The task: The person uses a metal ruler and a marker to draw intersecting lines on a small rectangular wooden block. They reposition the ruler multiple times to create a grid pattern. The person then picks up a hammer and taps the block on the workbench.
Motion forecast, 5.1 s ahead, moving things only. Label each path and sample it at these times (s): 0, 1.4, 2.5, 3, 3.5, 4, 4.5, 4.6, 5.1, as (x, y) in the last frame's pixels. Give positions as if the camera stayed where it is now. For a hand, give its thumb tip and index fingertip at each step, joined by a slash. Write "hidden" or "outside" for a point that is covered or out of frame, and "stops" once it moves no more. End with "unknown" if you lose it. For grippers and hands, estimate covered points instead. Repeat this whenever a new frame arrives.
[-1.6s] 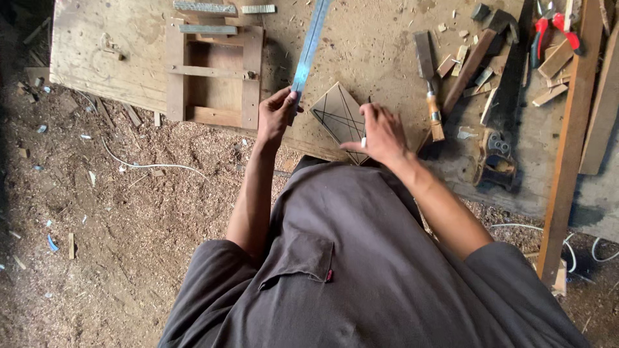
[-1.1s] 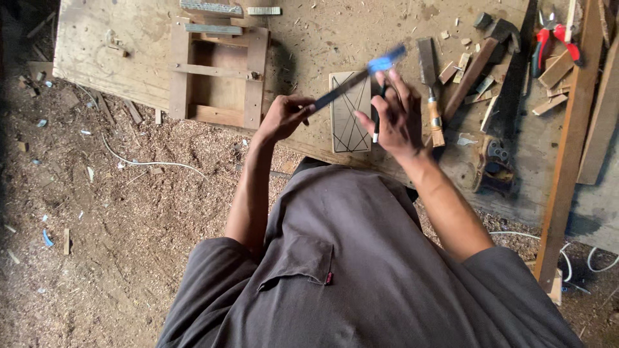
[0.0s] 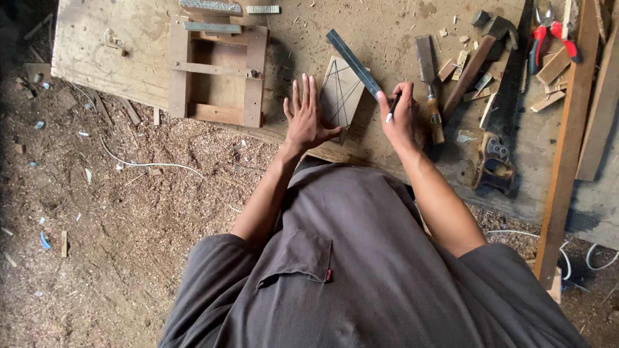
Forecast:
metal ruler: (356, 66) (362, 80) (361, 83) (374, 78) (346, 74) (344, 72) stops
wooden block with drawn lines: (340, 95) (336, 108) (336, 108) (339, 112) (341, 108) (347, 104) (359, 94) (358, 93) (362, 95)
black marker with white end: (393, 107) (388, 111) (389, 117) (359, 124) (361, 118) (368, 114) (379, 99) (365, 99) (347, 106)
left hand: (346, 133)/(310, 77) (355, 62)/(356, 49) (351, 70)/(366, 77) (338, 69)/(351, 68) (319, 78)/(325, 75) (321, 78)/(323, 77) (322, 79)/(321, 84) (322, 80)/(320, 83) (322, 83)/(341, 58)
right hand: (380, 92)/(396, 92) (371, 100)/(387, 103) (376, 102)/(390, 102) (333, 141)/(362, 107) (351, 143)/(360, 108) (361, 134)/(362, 102) (360, 107)/(370, 84) (350, 98)/(358, 81) (339, 104)/(338, 91)

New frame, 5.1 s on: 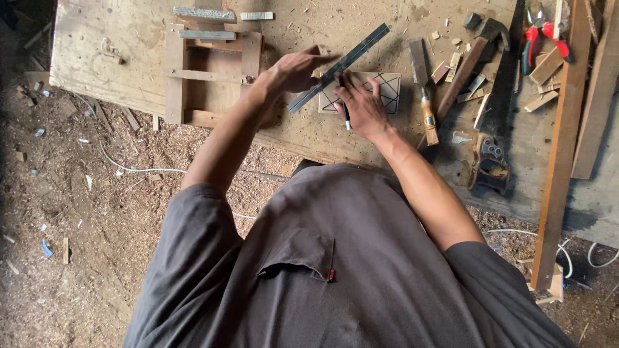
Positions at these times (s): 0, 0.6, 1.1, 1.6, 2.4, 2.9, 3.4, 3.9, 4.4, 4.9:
metal ruler: (339, 67) (340, 69) (338, 69) (337, 69) (338, 71) (337, 70) (340, 68) (333, 65) (349, 54) (362, 63)
wooden block with drawn lines: (360, 93) (360, 94) (357, 94) (357, 94) (357, 94) (357, 94) (357, 94) (360, 88) (364, 87) (370, 78)
black marker with white end: (344, 104) (346, 105) (375, 94) (343, 88) (327, 93) (350, 70) (384, 65) (387, 64) (380, 76) (381, 100)
left hand: (320, 82)/(339, 57) (320, 90)/(351, 75) (319, 91)/(348, 72) (318, 87)/(347, 71) (321, 90)/(350, 73) (316, 89)/(346, 74) (321, 87)/(351, 70) (323, 95)/(330, 71) (331, 103)/(329, 85) (331, 105)/(325, 75)
right hand: (337, 102)/(336, 89) (337, 106)/(337, 89) (358, 85)/(353, 80) (327, 92)/(327, 90) (322, 94)/(323, 93) (342, 72)/(343, 71) (367, 66)/(366, 67) (374, 62)/(373, 58) (373, 71)/(375, 61) (359, 107)/(398, 74)

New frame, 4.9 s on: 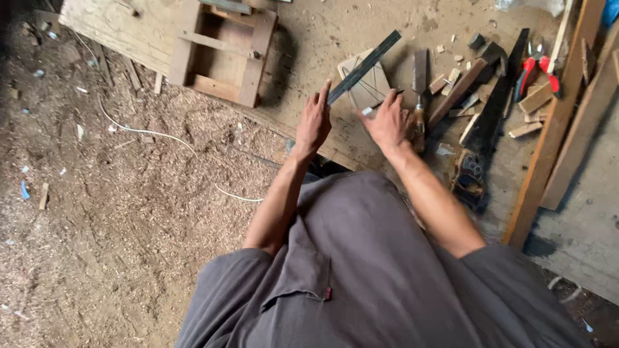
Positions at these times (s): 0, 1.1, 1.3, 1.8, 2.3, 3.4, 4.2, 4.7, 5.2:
metal ruler: (362, 70) (318, 86) (316, 87) (311, 84) (311, 76) (352, 95) stops
wooden block with drawn lines: (368, 85) (351, 99) (351, 99) (351, 92) (344, 89) stops
black marker with white end: (375, 107) (389, 117) (388, 119) (372, 135) (368, 138) (367, 134) (360, 136) (359, 137) (401, 96)
left hand: (326, 106)/(324, 76) (316, 137)/(315, 119) (319, 139)/(315, 120) (318, 138)/(312, 120) (314, 134)/(308, 115) (351, 141)/(343, 119) (347, 143)/(355, 68) stops
right hand: (354, 112)/(396, 85) (387, 112)/(393, 103) (386, 112)/(391, 102) (359, 137)/(373, 114) (359, 139)/(373, 117) (360, 134)/(372, 114) (362, 138)/(366, 114) (361, 139)/(363, 115) (386, 98)/(386, 93)

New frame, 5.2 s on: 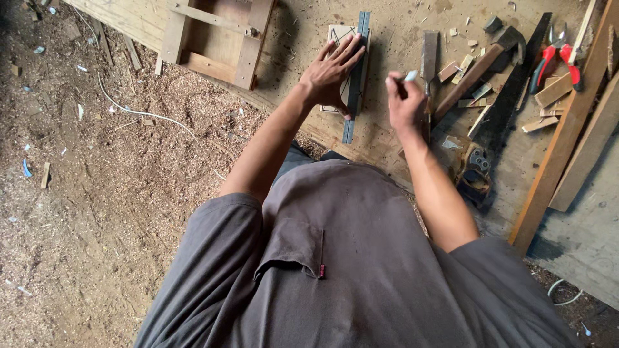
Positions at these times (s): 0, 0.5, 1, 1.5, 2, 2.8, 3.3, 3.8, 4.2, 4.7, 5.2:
black marker with white end: (404, 78) (388, 40) (382, 40) (381, 37) (381, 34) (383, 40) (378, 67) (376, 107) (375, 117) (379, 80) (387, 25)
left hand: (347, 123)/(362, 44) (347, 123)/(359, 43) (347, 121)/(358, 44) (348, 122)/(360, 44) (349, 121)/(361, 43) (348, 121)/(358, 39) (349, 119)/(361, 38) (349, 122)/(353, 51) (351, 121)/(345, 63) (349, 122)/(361, 44) (352, 123)/(363, 48)
right hand: (389, 80)/(390, 75) (375, 37)/(376, 29) (373, 38)/(373, 29) (373, 35)/(373, 30) (373, 36)/(374, 31) (375, 39)/(375, 35) (369, 65)/(369, 59) (365, 105)/(365, 100) (364, 115)/(364, 110) (370, 84)/(369, 81) (378, 29)/(377, 28)

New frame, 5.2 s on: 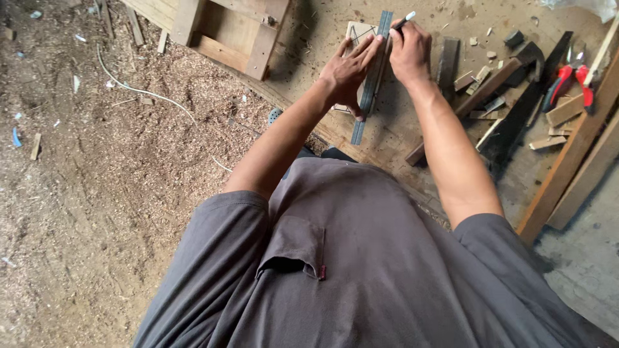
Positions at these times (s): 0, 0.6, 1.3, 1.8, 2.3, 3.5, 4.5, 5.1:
metal ruler: (372, 77) (371, 80) (395, 69) (412, 69) (402, 67) (393, 60) (375, 67) (377, 64)
black marker with white end: (403, 21) (388, 117) (391, 132) (411, 126) (405, 122) (410, 117) (404, 118) (395, 121)
left hand: (360, 121)/(377, 44) (352, 127)/(341, 134) (370, 138)/(371, 130) (360, 138)/(359, 141) (358, 138)/(358, 140) (360, 136)/(358, 139) (367, 125)/(326, 73) (353, 128)/(326, 73)
right hand: (393, 25)/(393, 24) (391, 105)/(388, 103) (377, 126)/(389, 124) (399, 117)/(411, 116) (393, 114)/(405, 112) (400, 109)/(409, 109) (396, 113)/(401, 111) (378, 118)/(393, 116)

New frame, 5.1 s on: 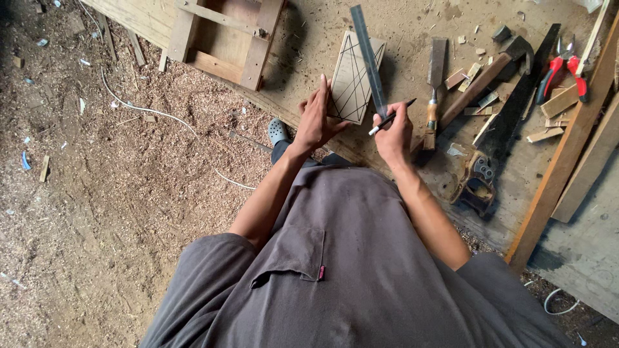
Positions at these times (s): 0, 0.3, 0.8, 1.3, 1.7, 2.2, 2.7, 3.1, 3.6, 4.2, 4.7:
metal ruler: (369, 63) (361, 73) (362, 72) (357, 71) (355, 73) (348, 76) (352, 77) (402, 46) (404, 39) (407, 45) (407, 45)
wooden block with drawn lines: (356, 77) (357, 62) (361, 62) (358, 61) (357, 60) (359, 64) (346, 59) (344, 44) (339, 47) stops
black marker with white end: (391, 117) (384, 123) (384, 122) (377, 121) (370, 127) (359, 135) (388, 116) (401, 105) (423, 90) (461, 108) (456, 100)
left hand: (351, 127)/(320, 75) (362, 111)/(326, 69) (360, 110)/(335, 67) (358, 109)/(334, 66) (353, 108)/(333, 67) (346, 92)/(329, 58) (324, 80)/(322, 59) (349, 90)/(314, 41) (345, 90)/(345, 58) (397, 131)/(399, 118) (346, 80)/(324, 35)
right hand: (374, 115)/(388, 112) (368, 122)/(383, 118) (370, 121)/(381, 118) (365, 119)/(376, 114) (358, 124)/(370, 121) (349, 131)/(358, 129) (377, 114)/(387, 109) (396, 95)/(407, 93) (420, 89)/(434, 69) (466, 105)/(487, 97) (458, 83)/(469, 86)

